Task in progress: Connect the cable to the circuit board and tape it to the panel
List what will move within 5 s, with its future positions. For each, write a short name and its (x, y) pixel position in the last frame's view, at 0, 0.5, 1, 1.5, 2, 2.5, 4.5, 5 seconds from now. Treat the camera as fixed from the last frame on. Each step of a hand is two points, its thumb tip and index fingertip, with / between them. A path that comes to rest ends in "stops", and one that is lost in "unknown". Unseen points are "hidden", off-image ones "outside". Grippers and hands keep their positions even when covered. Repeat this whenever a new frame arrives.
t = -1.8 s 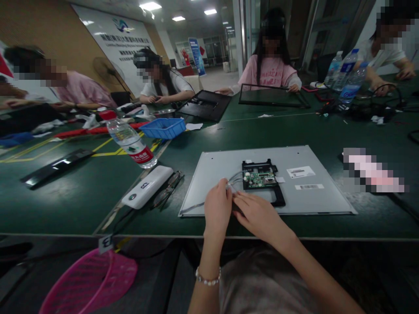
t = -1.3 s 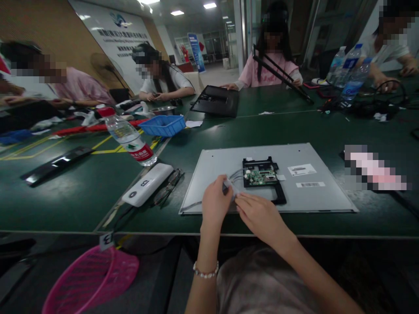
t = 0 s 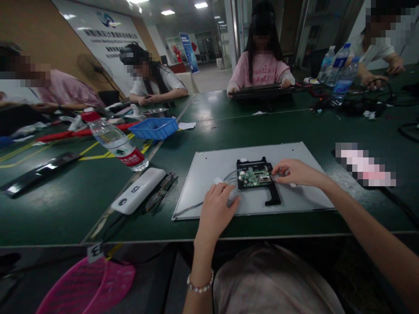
long white tape strip: (219, 182) (220, 183) (220, 183) (219, 182) (220, 183) (212, 167) stops
short white tape strip: (275, 178) (285, 169) stops
small white tape piece: (243, 160) (243, 160) (243, 160) (243, 159) (266, 152) stops
grey cable: (196, 205) (195, 206) (195, 206) (193, 206) (216, 190) stops
left hand: (236, 198)/(236, 189) (234, 198)/(235, 194) (232, 197)/(234, 194) (233, 198)/(234, 193) (229, 194)/(233, 194) (214, 182)/(218, 179) (242, 158)/(242, 156) (242, 158)/(242, 156)
right hand: (277, 179)/(273, 177) (287, 167)/(286, 167) (262, 164)/(256, 159) (246, 159)/(243, 161) (268, 150)/(265, 152) (269, 154)/(266, 155) unknown

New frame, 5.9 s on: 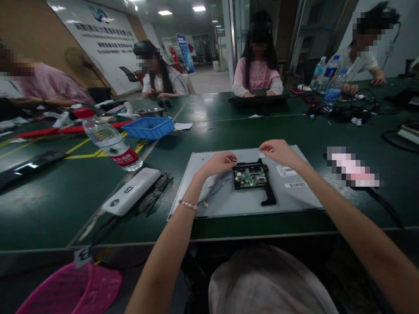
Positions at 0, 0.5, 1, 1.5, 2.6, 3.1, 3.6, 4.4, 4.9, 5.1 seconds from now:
short white tape strip: (282, 171) (282, 171) (282, 171) (282, 171) (282, 171) (282, 171) (282, 171) (282, 172) (273, 177) (273, 178)
small white tape piece: (261, 154) (261, 156) (257, 156) (247, 161) (242, 161) stops
left hand: (236, 163)/(237, 161) (234, 163)/(238, 164) (234, 163)/(238, 164) (234, 163)/(238, 164) (235, 163)/(239, 164) (235, 163)/(239, 163) (236, 163)/(239, 162) (252, 170)/(255, 169) (263, 186)/(268, 175) (264, 189)/(271, 176)
right hand: (263, 153)/(258, 153) (265, 159)/(264, 159) (258, 155)/(255, 156) (249, 161)/(246, 163) (246, 163)/(242, 164) (245, 163)/(241, 164) (261, 158)/(256, 157) (282, 169)/(280, 169) (276, 177)/(270, 174) (275, 179)/(269, 174)

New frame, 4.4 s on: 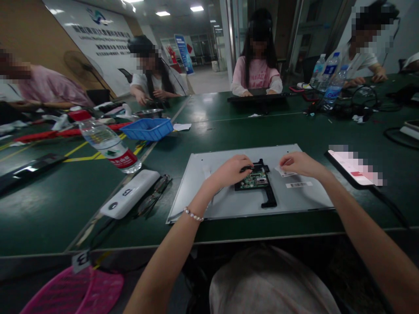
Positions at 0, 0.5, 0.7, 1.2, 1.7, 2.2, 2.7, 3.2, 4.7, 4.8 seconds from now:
long white tape strip: (207, 174) (207, 174) (207, 174) (207, 174) (207, 174) (207, 174) (207, 174) (207, 174) (220, 186) (219, 187)
short white tape strip: (283, 172) (273, 177) (273, 179) stops
left hand: (251, 171)/(255, 169) (263, 186)/(268, 176) (264, 190)/(271, 176) (264, 187)/(273, 182) (265, 187)/(273, 182) (264, 187)/(272, 182) (264, 187)/(272, 182) (265, 188)/(273, 180) (213, 176)/(216, 175) (215, 178)/(217, 176)
right hand: (282, 168)/(281, 169) (276, 177)/(270, 174) (275, 179)/(269, 174) (275, 179)/(269, 175) (276, 181)/(273, 181) (277, 180)/(274, 182) (275, 181)/(272, 183) (273, 178)/(271, 179) (267, 169)/(263, 171) (267, 168)/(262, 169)

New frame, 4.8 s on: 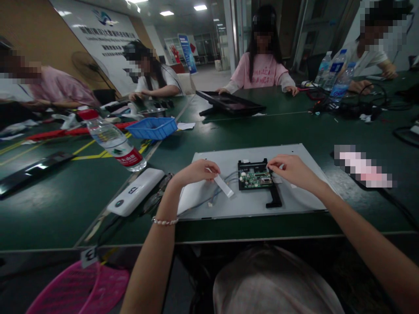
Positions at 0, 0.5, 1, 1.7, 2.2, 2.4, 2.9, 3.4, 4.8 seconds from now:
left hand: (219, 176)/(221, 175) (223, 185)/(224, 186) (221, 187)/(222, 187) (222, 185)/(219, 185) stops
right hand: (271, 167)/(267, 168) (238, 203)/(229, 194) (229, 215)/(226, 204) (228, 220)/(230, 209) (225, 203)/(224, 199) (224, 203)/(224, 198) (229, 201)/(230, 201) (231, 203)/(234, 203) (235, 195)/(227, 193)

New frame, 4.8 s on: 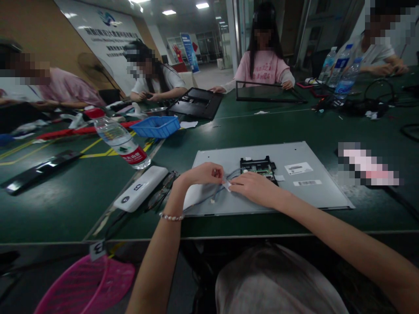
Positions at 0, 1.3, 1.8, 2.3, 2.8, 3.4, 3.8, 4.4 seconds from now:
long white tape strip: (227, 185) (226, 183) (226, 183) (228, 184) (222, 178) (214, 172) (219, 171) (219, 174)
short white tape strip: (280, 178) (280, 178) (280, 178) (280, 178) (280, 178) (285, 172) (289, 169) (289, 169)
left hand: (225, 183)/(220, 182) (220, 166)/(220, 166) (222, 171)/(221, 172) (221, 176)/(222, 174) (217, 170)/(221, 169) (213, 163)/(218, 161) (216, 162)/(221, 160) (220, 162)/(224, 162)
right hand: (238, 192)/(230, 190) (249, 176)/(244, 178) (267, 161)/(262, 163) (277, 153)/(272, 153) (281, 167)/(277, 167) (290, 170)/(287, 172) (289, 154)/(288, 154) (250, 164)/(248, 159)

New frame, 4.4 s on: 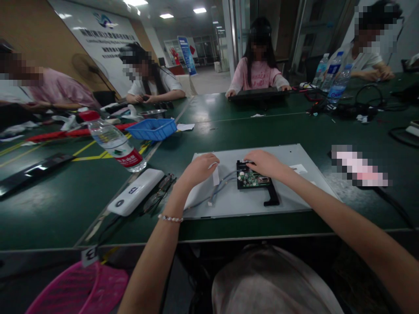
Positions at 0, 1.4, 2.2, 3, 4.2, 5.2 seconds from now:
small white tape piece: (245, 160) hidden hidden hidden hidden (256, 160)
left hand: (216, 165)/(221, 165) (249, 194)/(254, 159) (243, 190)/(247, 158) (243, 191)/(247, 159) (243, 191)/(245, 160) (250, 188)/(254, 158)
right hand: (246, 166)/(244, 162) (271, 158)/(269, 158) (261, 160)/(257, 162) (259, 160)/(255, 162) (260, 162)/(256, 164) (287, 168)/(282, 162)

